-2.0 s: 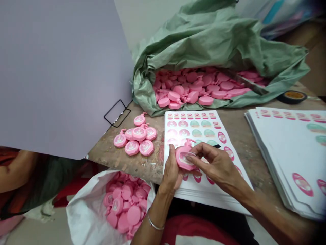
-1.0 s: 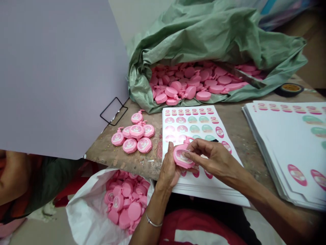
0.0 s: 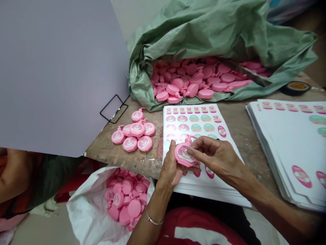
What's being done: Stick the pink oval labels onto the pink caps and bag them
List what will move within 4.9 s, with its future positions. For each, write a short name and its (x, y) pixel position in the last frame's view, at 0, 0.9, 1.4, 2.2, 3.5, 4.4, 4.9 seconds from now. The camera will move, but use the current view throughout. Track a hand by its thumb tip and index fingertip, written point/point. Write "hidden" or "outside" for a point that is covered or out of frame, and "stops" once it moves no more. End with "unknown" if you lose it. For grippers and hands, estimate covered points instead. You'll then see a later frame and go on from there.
pink plastic bottle-shaped cap: (185, 154) (185, 154) (184, 154) (185, 154) (169, 145) (139, 139) (139, 139)
pink plastic bottle-shaped cap: (206, 94) (206, 94) (206, 94) (206, 94) (206, 94) (196, 120) (163, 143)
black tweezers: (217, 141) (217, 141) (217, 141) (217, 141) (205, 145) (209, 136) (205, 144)
pink oval label: (186, 153) (185, 154) (185, 154) (185, 154) (169, 143) (139, 138) (139, 138)
left hand: (175, 139)/(193, 145) (174, 140)/(190, 144) (173, 142)/(189, 143) (188, 155)/(189, 148) (176, 140)/(172, 137) (175, 123)/(185, 127) (155, 134)/(166, 134)
right hand: (186, 149)/(192, 153) (185, 148)/(191, 153) (185, 150)/(191, 153) (231, 126)/(226, 118) (206, 146)/(205, 147) (207, 130)/(199, 124) (208, 141)/(201, 145)

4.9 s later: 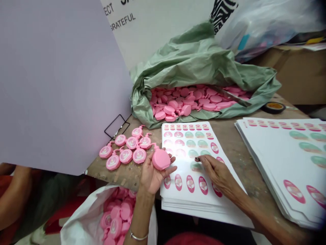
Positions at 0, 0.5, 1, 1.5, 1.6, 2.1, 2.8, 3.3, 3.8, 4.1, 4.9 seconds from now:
pink plastic bottle-shaped cap: (161, 159) (160, 166) (172, 158) (168, 156) (167, 155) (167, 155) (167, 155) (166, 154) (175, 159) (177, 161) (177, 162)
black tweezers: (199, 159) (205, 160) (192, 152) (193, 154) (194, 152) (196, 151) (193, 149) (193, 151) (193, 153) (192, 155) (192, 157)
pink oval label: (180, 152) (180, 152) (180, 152) (180, 152) (180, 152) (180, 152) (181, 154) (180, 155) (177, 158) (176, 160) (176, 162)
left hand: (154, 150)/(164, 150) (165, 160)/(163, 154) (177, 153)/(173, 148) (171, 150)/(169, 147) (169, 149)/(169, 147) (168, 149)/(167, 147) (168, 149)/(169, 147) (167, 149)/(167, 146) (162, 148)/(175, 147) stops
right hand: (201, 156)/(196, 160) (199, 157)/(202, 161) (191, 152)/(192, 154) (190, 152)/(191, 154) (191, 151)/(192, 153) (190, 151)/(192, 151) (189, 150)/(190, 152) (185, 152)/(191, 153) (185, 155)/(182, 149) (184, 157)/(182, 151) (183, 158)/(182, 152)

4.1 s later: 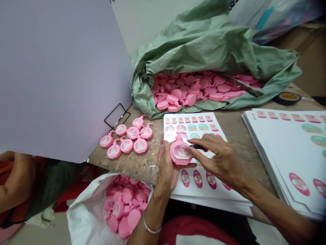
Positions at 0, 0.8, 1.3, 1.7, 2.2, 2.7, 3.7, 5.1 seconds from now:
pink plastic bottle-shaped cap: (180, 152) (181, 153) (180, 153) (180, 153) (180, 154) (158, 145) (127, 140) (127, 140)
pink plastic bottle-shaped cap: (172, 99) (172, 99) (172, 99) (172, 99) (172, 99) (172, 99) (166, 146) (167, 156)
black tweezers: (199, 147) (198, 149) (197, 149) (197, 148) (196, 140) (201, 121) (203, 127) (184, 144)
pink oval label: (182, 152) (182, 153) (181, 154) (180, 153) (180, 152) (158, 144) (127, 140) (127, 140)
left hand: (168, 141)/(181, 139) (167, 140)/(180, 139) (166, 141)/(179, 140) (165, 141)/(181, 139) (185, 150)/(184, 144) (160, 140)/(159, 139) (174, 142)/(177, 141) (167, 148)/(167, 146)
right hand: (189, 149)/(187, 143) (188, 150)/(187, 144) (188, 150)/(187, 144) (188, 150)/(186, 144) (197, 142)/(193, 132) (190, 124)/(191, 119) (196, 130)/(193, 131) (182, 143)/(182, 145)

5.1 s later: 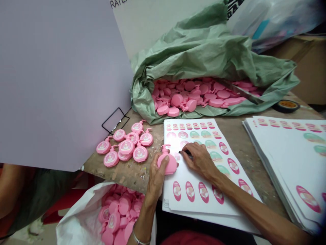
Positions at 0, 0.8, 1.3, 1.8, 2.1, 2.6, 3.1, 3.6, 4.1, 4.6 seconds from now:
pink plastic bottle-shaped cap: (167, 163) hidden hidden (177, 163) (179, 165) stops
black tweezers: (185, 152) (183, 153) (194, 148) (206, 159) (206, 164) (203, 165) (204, 163) (203, 162) stops
pink oval label: (176, 157) (174, 156) (178, 149) (185, 163) (184, 170) (181, 171) (182, 170) stops
right hand: (183, 151)/(184, 153) (178, 154)/(182, 153) (184, 146)/(189, 148) (191, 158)/(185, 154) (190, 163)/(185, 160) (187, 164)/(184, 160) (188, 164)/(185, 160) (188, 162)/(185, 159) stops

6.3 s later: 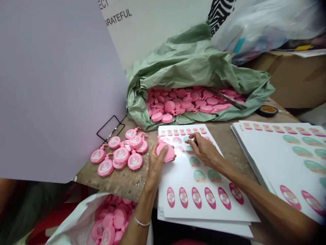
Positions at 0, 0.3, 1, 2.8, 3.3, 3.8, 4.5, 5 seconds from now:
pink plastic bottle-shaped cap: (166, 152) (169, 157) (169, 158) (174, 161) hidden hidden (174, 163) (128, 140)
black tweezers: (191, 141) (188, 148) (199, 151) (199, 158) (197, 158) (197, 158) (181, 141) hidden
pink oval label: (179, 150) (179, 150) (178, 151) (176, 161) (175, 162) (175, 161) (173, 162) hidden
left hand: (171, 145)/(168, 143) (174, 149)/(171, 148) (160, 145)/(170, 147) (158, 147)/(173, 146) unknown
right hand: (188, 141)/(187, 140) (188, 147)/(188, 148) (185, 148)/(184, 144) (182, 157)/(179, 156) (180, 157)/(180, 156) (180, 157)/(181, 156) (173, 150)/(180, 130) (170, 123)/(170, 122)

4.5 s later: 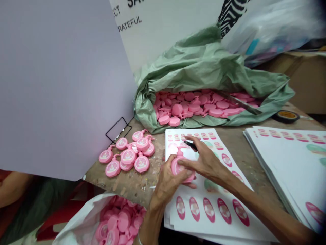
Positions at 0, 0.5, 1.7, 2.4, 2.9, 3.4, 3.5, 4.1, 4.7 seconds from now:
pink plastic bottle-shaped cap: (182, 168) (135, 142) (137, 135) stops
pink plastic bottle-shaped cap: (174, 121) (174, 120) (168, 160) (167, 161) (168, 163) (169, 166) (172, 168) (177, 169) (176, 168)
black tweezers: (191, 145) hidden (185, 153) (184, 154) (184, 149) (199, 150) (200, 158) (201, 166) (199, 164)
pink oval label: hidden (174, 147) (174, 147) (174, 147) (173, 148) (180, 151) (178, 159) (178, 168) (177, 167)
left hand: (187, 167)/(182, 159) (142, 144)/(142, 143) (170, 154)/(168, 150) (170, 154)/(170, 151) unknown
right hand: (182, 154)/(188, 134) (178, 126)/(178, 125) (183, 153)/(184, 154) (180, 154)/(183, 155) (176, 150)/(182, 152) (187, 150)/(187, 148) (186, 157)/(183, 154) (185, 165)/(183, 164) (183, 163)/(182, 163)

